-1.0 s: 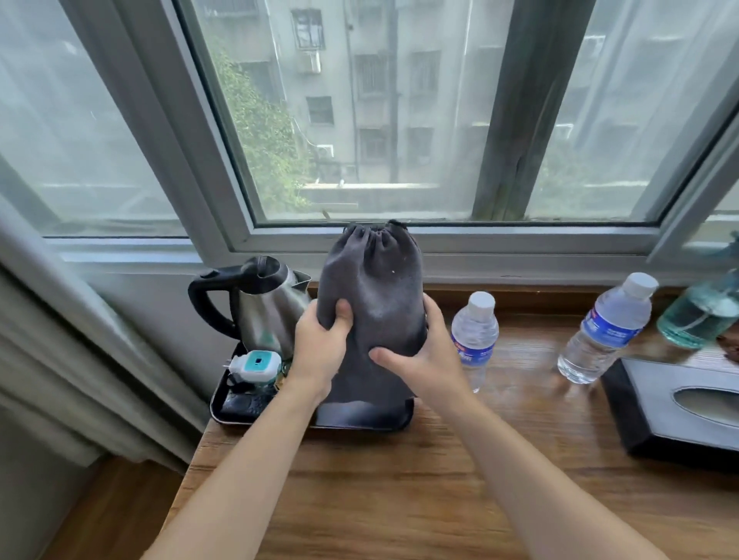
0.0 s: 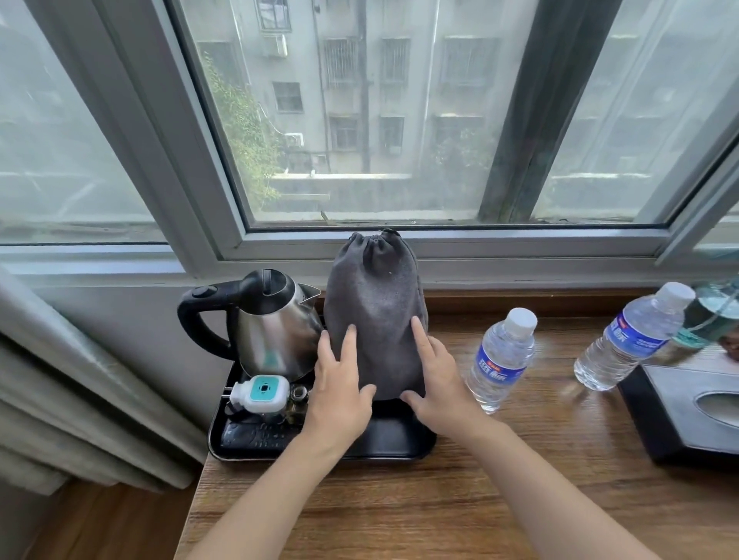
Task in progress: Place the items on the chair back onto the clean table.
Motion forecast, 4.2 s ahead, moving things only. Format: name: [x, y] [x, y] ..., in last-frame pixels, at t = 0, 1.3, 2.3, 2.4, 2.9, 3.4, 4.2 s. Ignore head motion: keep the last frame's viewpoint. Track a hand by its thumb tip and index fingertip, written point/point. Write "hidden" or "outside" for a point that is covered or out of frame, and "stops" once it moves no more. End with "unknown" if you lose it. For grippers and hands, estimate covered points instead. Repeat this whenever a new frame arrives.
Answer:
water bottle with blue label: [500, 361] [503, 361] [426, 369] [396, 376] [353, 391] [352, 393] [363, 383]
water bottle with blue label: [632, 337] [640, 337] [523, 375] [517, 382] [489, 382] [405, 394] [413, 385]
left hand: [373, 384]/[347, 321] [520, 402]/[495, 362] [453, 410]/[430, 367] [422, 417]/[398, 375] [377, 428]/[359, 388] [375, 434]/[355, 390] [384, 426]/[366, 384]
right hand: [401, 396]/[418, 317] [606, 350]/[653, 339] [512, 410]/[510, 373] [506, 413]/[502, 372] [458, 424]/[483, 392] [389, 438]/[408, 397] [396, 429]/[413, 396]

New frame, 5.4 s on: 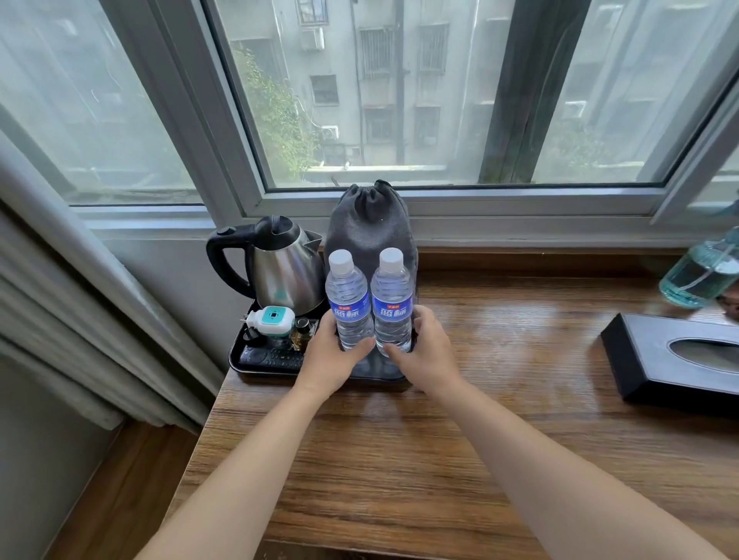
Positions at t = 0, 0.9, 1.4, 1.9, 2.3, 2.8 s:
black tissue box: [681, 361] [681, 361] [670, 372] [515, 323] [468, 293] [469, 293]
left hand: [374, 344]/[353, 313] [575, 371]/[573, 345] [693, 388]/[686, 350] [514, 336]/[514, 305] [449, 310]/[459, 273] [450, 309]/[456, 267]
right hand: [383, 349]/[406, 311] [698, 391]/[704, 373] outside [599, 338]/[582, 306] [529, 302]/[520, 275] [528, 303]/[524, 269]

